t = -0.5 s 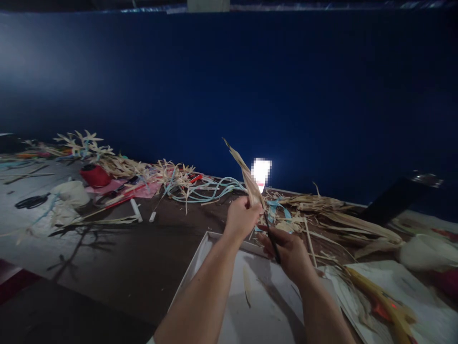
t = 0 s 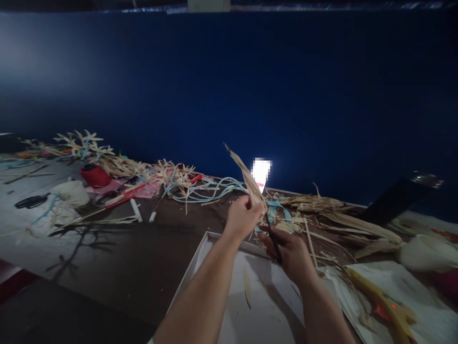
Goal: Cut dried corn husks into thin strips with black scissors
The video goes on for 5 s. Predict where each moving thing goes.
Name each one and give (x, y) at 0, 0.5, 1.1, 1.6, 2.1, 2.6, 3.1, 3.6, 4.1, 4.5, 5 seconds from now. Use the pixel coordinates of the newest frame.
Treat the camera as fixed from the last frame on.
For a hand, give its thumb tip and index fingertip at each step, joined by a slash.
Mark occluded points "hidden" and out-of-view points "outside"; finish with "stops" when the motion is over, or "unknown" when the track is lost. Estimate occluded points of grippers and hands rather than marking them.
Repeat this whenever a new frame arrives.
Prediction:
dried corn husk: (249, 182) (250, 182) (252, 186) (253, 186) (256, 186) (255, 188) (249, 189) (249, 192) (242, 190) (262, 195) (269, 199)
black scissors: (270, 232) (270, 233) (271, 234) (271, 234) (273, 230) (273, 232) (270, 232) (270, 234) (271, 230) (299, 223) (300, 223)
left hand: (262, 202)/(261, 207) (258, 202)/(256, 208) (260, 206)/(258, 214) (259, 204)/(257, 210) (264, 207)/(263, 211) (263, 201)/(262, 201) (258, 197)/(256, 199) (258, 199)/(257, 200) (249, 194)/(248, 197) (266, 209)/(264, 210) (272, 207)/(270, 213)
right hand: (261, 236)/(257, 228) (260, 237)/(257, 229) (260, 236)/(257, 227) (261, 239)/(258, 228) (264, 235)/(260, 231) (263, 237)/(259, 231) (260, 237)/(257, 231) (260, 237)/(258, 231) (261, 236)/(259, 228) (280, 225)/(289, 209) (281, 227)/(284, 215)

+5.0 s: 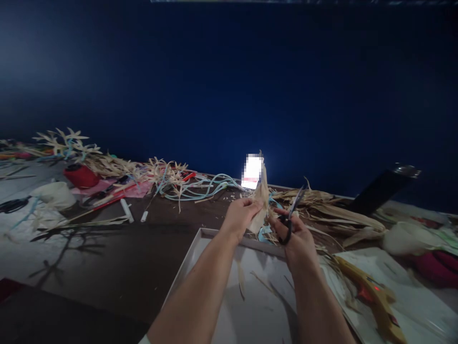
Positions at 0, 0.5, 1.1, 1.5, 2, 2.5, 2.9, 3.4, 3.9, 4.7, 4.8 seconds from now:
dried corn husk: (261, 194) (259, 194) (262, 189) (250, 179) stops
black scissors: (291, 216) (289, 217) (283, 217) (265, 226) (265, 232) stops
left hand: (264, 202)/(262, 208) (262, 201)/(259, 205) (259, 199)/(258, 204) (245, 191)/(244, 198) (246, 193)/(247, 195) stops
right hand: (273, 221)/(276, 209) (272, 219)/(275, 211) (268, 221)/(269, 211) (258, 234)/(254, 224) (257, 244)/(253, 228) stops

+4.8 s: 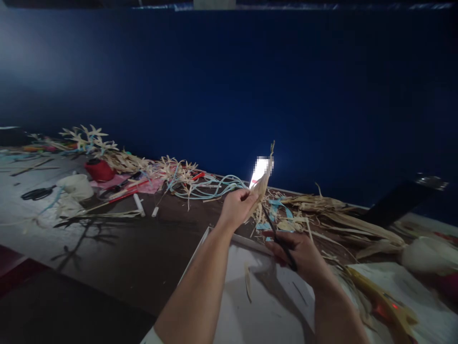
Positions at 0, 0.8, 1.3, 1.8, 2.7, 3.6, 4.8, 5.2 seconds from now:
dried corn husk: (263, 183) (264, 183) (266, 193) (282, 207) (280, 209) (291, 211) (291, 217) (293, 217)
black scissors: (275, 235) (276, 234) (301, 220) (294, 221) (308, 223) (304, 223) (317, 224) (316, 223)
left hand: (258, 194)/(258, 200) (257, 194)/(258, 200) (263, 204)/(264, 204) (276, 219)/(275, 218) (275, 219)/(274, 220) (287, 224)/(280, 227) (286, 234)/(281, 238) (297, 242)/(290, 241)
right hand: (266, 244)/(262, 234) (267, 246)/(263, 236) (283, 222)/(286, 212) (276, 223)/(283, 211) (291, 220)/(293, 210) (290, 219)/(294, 211) (299, 220)/(299, 215) (301, 219)/(297, 213)

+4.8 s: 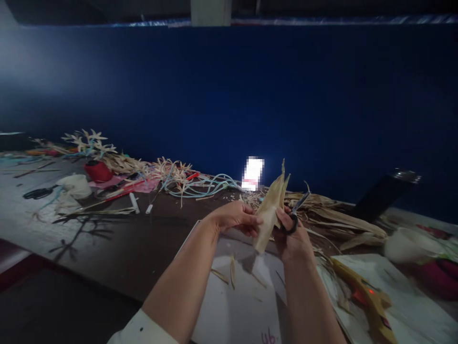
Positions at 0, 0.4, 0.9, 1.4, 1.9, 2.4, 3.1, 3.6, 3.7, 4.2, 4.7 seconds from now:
dried corn husk: (271, 207) (273, 207) (231, 181) (231, 180) (233, 181) (232, 181) (230, 180) (256, 193) (265, 195) (267, 201) (269, 194)
black scissors: (294, 213) (294, 212) (265, 212) (255, 219) (257, 218) (256, 218) (259, 217) (280, 211) (282, 213) (288, 215) (284, 213)
left hand: (265, 222)/(262, 227) (275, 229)/(270, 230) (240, 186)/(237, 193) (239, 185)/(236, 193) (240, 186)/(240, 193) (240, 186)/(238, 194) (239, 186)/(238, 193) (256, 206)/(255, 209) (261, 212)/(255, 217) (259, 209)/(257, 215) (258, 206)/(255, 208)
right hand: (278, 210)/(280, 206) (280, 209)/(278, 205) (257, 214)/(255, 209) (246, 222)/(245, 214) (247, 219)/(246, 213) (247, 220)/(245, 215) (250, 218)/(250, 214) (264, 212)/(270, 202) (266, 212)/(272, 203) (272, 211)/(274, 204) (269, 210)/(272, 204)

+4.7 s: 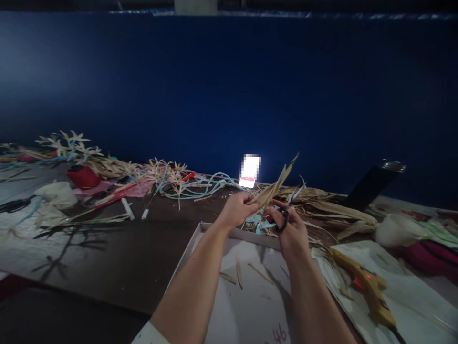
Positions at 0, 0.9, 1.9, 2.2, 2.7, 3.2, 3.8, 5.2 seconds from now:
dried corn husk: (270, 191) (256, 176) (258, 177) (258, 177) (258, 178) (258, 180) (260, 179) (238, 174)
black scissors: (287, 210) (262, 218) (263, 219) (263, 219) (263, 219) (264, 220) (266, 222) (257, 222)
left hand: (261, 204)/(257, 207) (245, 190)/(244, 193) (248, 194)/(247, 196) (247, 194)/(246, 198) (248, 195)/(246, 199) (249, 195)/(247, 199) (250, 195)/(246, 200) (246, 188)/(244, 194)
right hand: (273, 208)/(274, 201) (254, 221)/(250, 218) (256, 223)/(250, 218) (255, 224)/(250, 219) (255, 224)/(250, 219) (256, 224)/(252, 220) (260, 226)/(253, 223) (252, 228)/(247, 220)

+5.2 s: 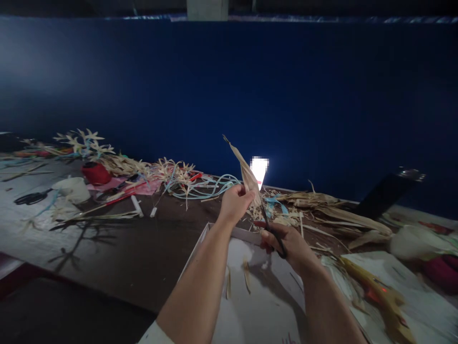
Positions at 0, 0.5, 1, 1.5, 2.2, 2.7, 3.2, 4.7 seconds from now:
dried corn husk: (248, 176) (249, 175) (249, 177) (248, 178) (256, 183) (259, 187) (260, 188) (283, 200)
black scissors: (267, 226) (267, 226) (268, 226) (269, 224) (271, 223) (271, 222) (272, 223) (294, 215)
left hand: (256, 190)/(253, 197) (257, 191)/(254, 197) (257, 192)/(254, 199) (256, 192)/(255, 198) (261, 198)/(259, 204) (265, 201)/(262, 208) (266, 200)/(264, 207) (277, 209)/(275, 211)
right hand: (262, 232)/(255, 223) (260, 230)/(255, 223) (259, 230)/(255, 223) (259, 231)/(256, 223) (263, 226)/(258, 222) (262, 225)/(258, 222) (262, 225)/(260, 226) (276, 218)/(280, 207)

